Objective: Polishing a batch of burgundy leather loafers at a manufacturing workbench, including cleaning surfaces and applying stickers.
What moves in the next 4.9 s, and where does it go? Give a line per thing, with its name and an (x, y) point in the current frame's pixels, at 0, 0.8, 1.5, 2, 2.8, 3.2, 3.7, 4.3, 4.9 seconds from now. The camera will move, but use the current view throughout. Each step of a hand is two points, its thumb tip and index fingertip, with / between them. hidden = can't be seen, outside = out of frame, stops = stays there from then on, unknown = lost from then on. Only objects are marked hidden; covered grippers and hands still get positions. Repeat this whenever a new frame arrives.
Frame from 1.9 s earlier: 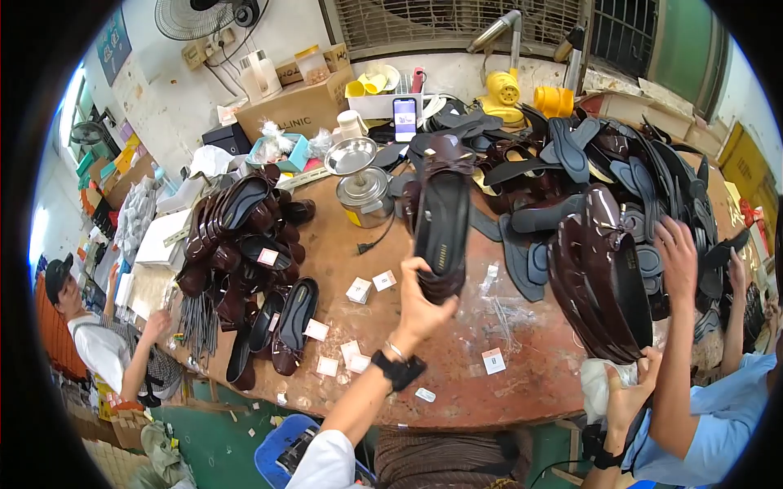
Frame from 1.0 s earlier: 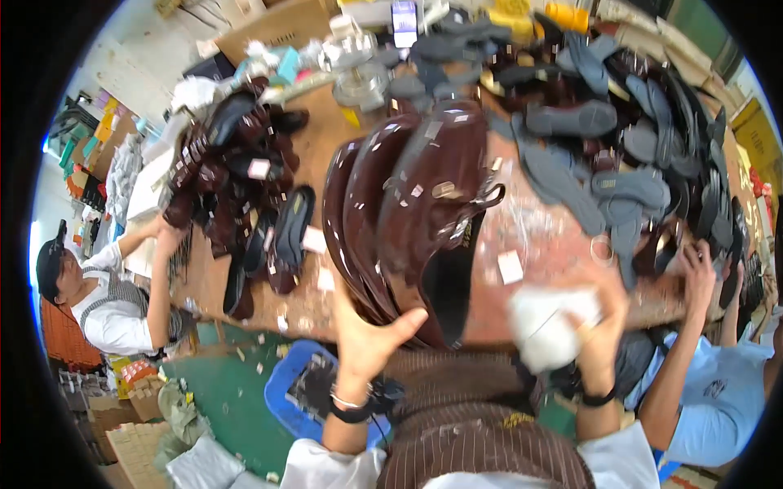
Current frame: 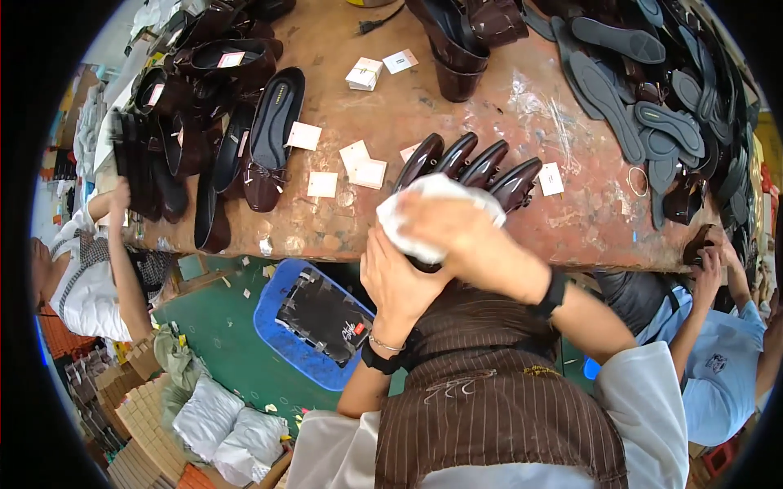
white polishing cloth: (431, 210) (473, 274) (497, 145) (436, 36) (442, 294) (533, 209) (531, 85) (475, 74) (531, 220)
stack of burgundy loafers: (465, 183) (449, 211) (430, 223) (393, 206) (178, 155) (165, 88) (139, 167) stops
stack of burgundy loafers with bows: (462, 39) (462, 39) (462, 39) (462, 39) (462, 39) (462, 39) (462, 39) outside (478, 57)
left hand: (460, 256)/(386, 205) (424, 288)/(374, 214) (440, 260)/(403, 199) (375, 263)/(402, 226) (172, 183)/(198, 152) (154, 89)/(119, 104) (359, 19)/(351, 30) (423, 16)/(439, 33) (415, 106)/(469, 116)
right hand: (436, 208)/(410, 190) (496, 276)/(479, 258) (497, 188)/(493, 165) (460, 125)/(415, 51) (469, 298)/(444, 287) (545, 211)/(544, 199) (527, 92)/(569, 41) (486, 71)/(474, 44) (537, 224)/(518, 152)

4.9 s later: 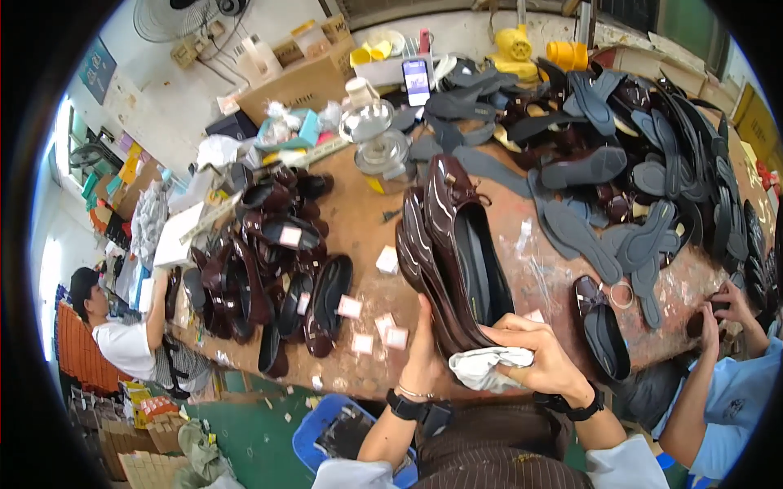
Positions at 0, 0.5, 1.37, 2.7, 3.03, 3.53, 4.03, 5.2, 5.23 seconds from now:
white polishing cloth: (487, 367) (483, 429) (430, 429) (479, 296) (462, 318) (486, 299) (370, 121) hidden hidden
stack of burgundy loafers with bows: (455, 254) (470, 322) (398, 347) (449, 344) (440, 360) (445, 345) (449, 332) (464, 337) (464, 337)
left hand: (419, 293)/(462, 290) (437, 344)/(477, 340) (407, 396)/(445, 385) (462, 373)/(404, 337) (426, 402)/(391, 340) (460, 391)/(409, 338) (459, 385)/(420, 335) (448, 378)/(438, 357) (442, 373)/(437, 356)
right hand: (496, 368)/(471, 328) (493, 427)/(462, 408) (432, 452)/(404, 442) (491, 313)/(485, 293) (452, 347)/(440, 328) (474, 313)/(469, 293) (374, 142)/(373, 110) (534, 255)/(541, 256) (534, 254)/(541, 255)

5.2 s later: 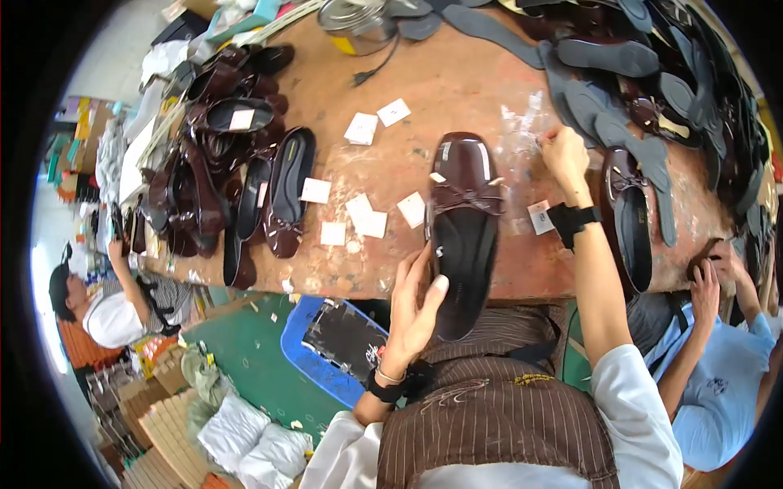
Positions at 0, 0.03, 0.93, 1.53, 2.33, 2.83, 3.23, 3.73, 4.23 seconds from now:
small white and pink paper tag: (412, 209) (412, 209) (402, 199) (411, 232) (573, 216) (564, 201) (582, 236) (532, 236) (486, 280)
left hand: (438, 278)/(425, 250) (431, 273)/(423, 248) (400, 205)/(388, 198) (400, 233)/(401, 219) (567, 209)/(569, 205) (560, 188)/(561, 176) (575, 221)/(574, 224) (518, 237)/(519, 222) (471, 297)/(483, 296)
right hand: (540, 136)/(548, 138) (541, 135)/(548, 137) (582, 130)/(579, 127) (563, 128)/(560, 129) (625, 135)/(618, 135) (704, 139)/(696, 136) (623, 147)/(617, 149) (544, 250)/(554, 236) (505, 297)/(501, 286)

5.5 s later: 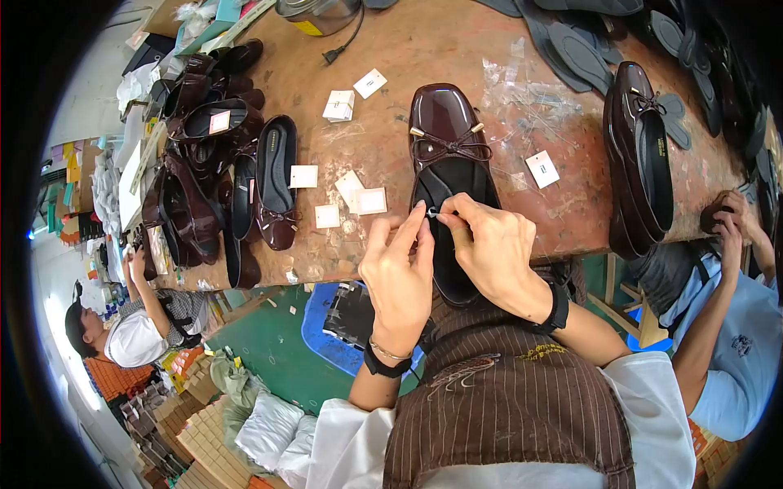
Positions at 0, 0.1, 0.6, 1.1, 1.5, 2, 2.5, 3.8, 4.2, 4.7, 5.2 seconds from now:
nested pair of burgundy loafers: hidden hidden hidden hidden hidden hidden (270, 167) (170, 115) stops
small white and pink paper tag: hidden hidden hidden (470, 265) (471, 254) (473, 240) (308, 191) hidden hidden hidden hidden
small white and pink paper tag: (371, 200) (371, 200) (371, 200) (371, 200) (371, 200) (371, 200) (371, 200) (358, 205) (411, 188) (446, 218) (484, 271)
left hand: (424, 228)/(421, 202) (425, 227)/(421, 207) (411, 226)/(413, 225) (429, 240)/(431, 219) (434, 250)/(425, 214) (431, 235)/(404, 200) (276, 207)/(266, 194) (348, 196)/(347, 195) (399, 211)/(391, 212) (429, 243)/(421, 243) (455, 280)/(454, 254)
right hand: (452, 216)/(457, 217) (450, 215)/(455, 217) (483, 257)/(477, 243) (469, 248)/(470, 238) (451, 257)/(463, 243) (475, 239)/(484, 225) (561, 260)/(561, 253) (527, 206)/(525, 199) (474, 213)/(479, 214) (470, 218)/(477, 207) (546, 210)/(534, 210)

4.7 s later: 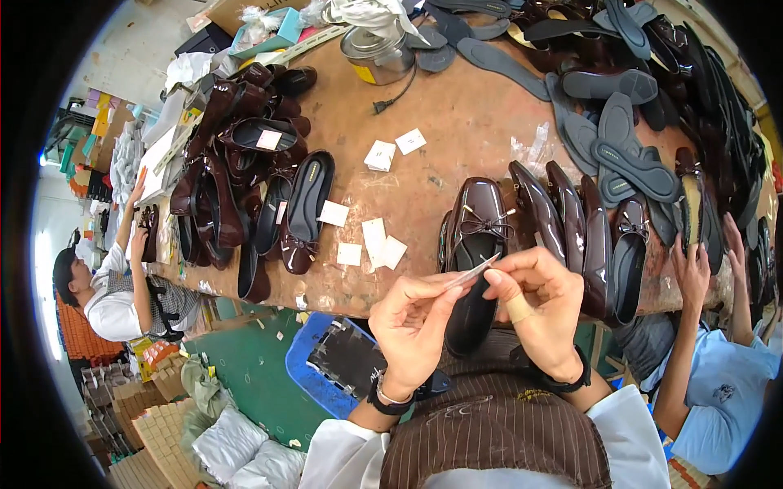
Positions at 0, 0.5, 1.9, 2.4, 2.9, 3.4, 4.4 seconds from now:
stack of glossy burgundy loafers: (581, 238) (581, 238) (581, 238) (581, 238) (581, 238) (581, 238) (624, 215)
small white and pink paper tag: (472, 271) (491, 319) hidden (482, 307) hidden hidden hidden
left hand: (452, 291)/(446, 289) (462, 327)/(466, 304) (443, 282)/(443, 273) (451, 288)/(458, 275) (454, 298)/(453, 275) (451, 293)/(440, 265) (176, 182)/(178, 186)
right hand: (488, 275)/(494, 267) (547, 276)/(538, 275) (472, 292)/(475, 286) (480, 294)/(475, 285) (468, 297)/(476, 289) (459, 305)/(466, 291) (645, 248)/(653, 233)

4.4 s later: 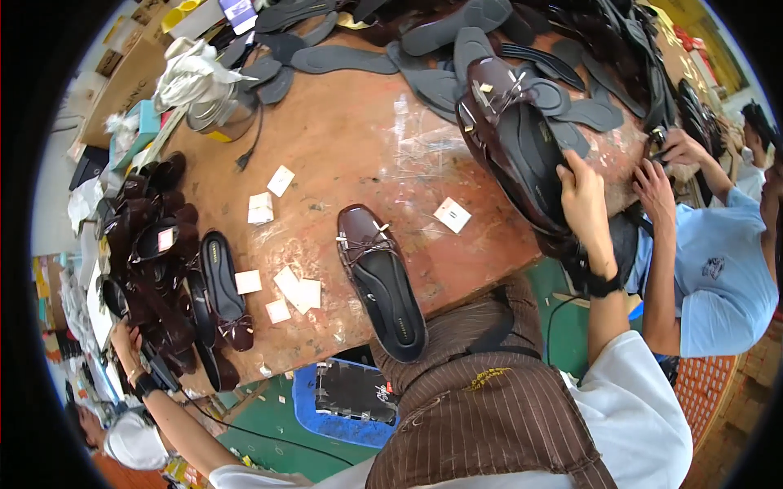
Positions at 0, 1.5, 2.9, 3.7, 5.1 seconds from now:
white polishing cloth: (193, 73) (193, 73) (581, 198) (429, 262) (351, 337)
stack of glossy burgundy loafers: (520, 147) (465, 142) (459, 279) (428, 308) (288, 236)
left hand: (120, 313)/(124, 317) (466, 283)/(368, 217) (452, 325)/(383, 286) (416, 361)/(341, 305) (371, 338)/(370, 305)
right hand: (559, 168)/(561, 149) (520, 242)/(517, 197) (569, 196)/(576, 165) (421, 287)/(398, 271) (371, 312)/(318, 326)

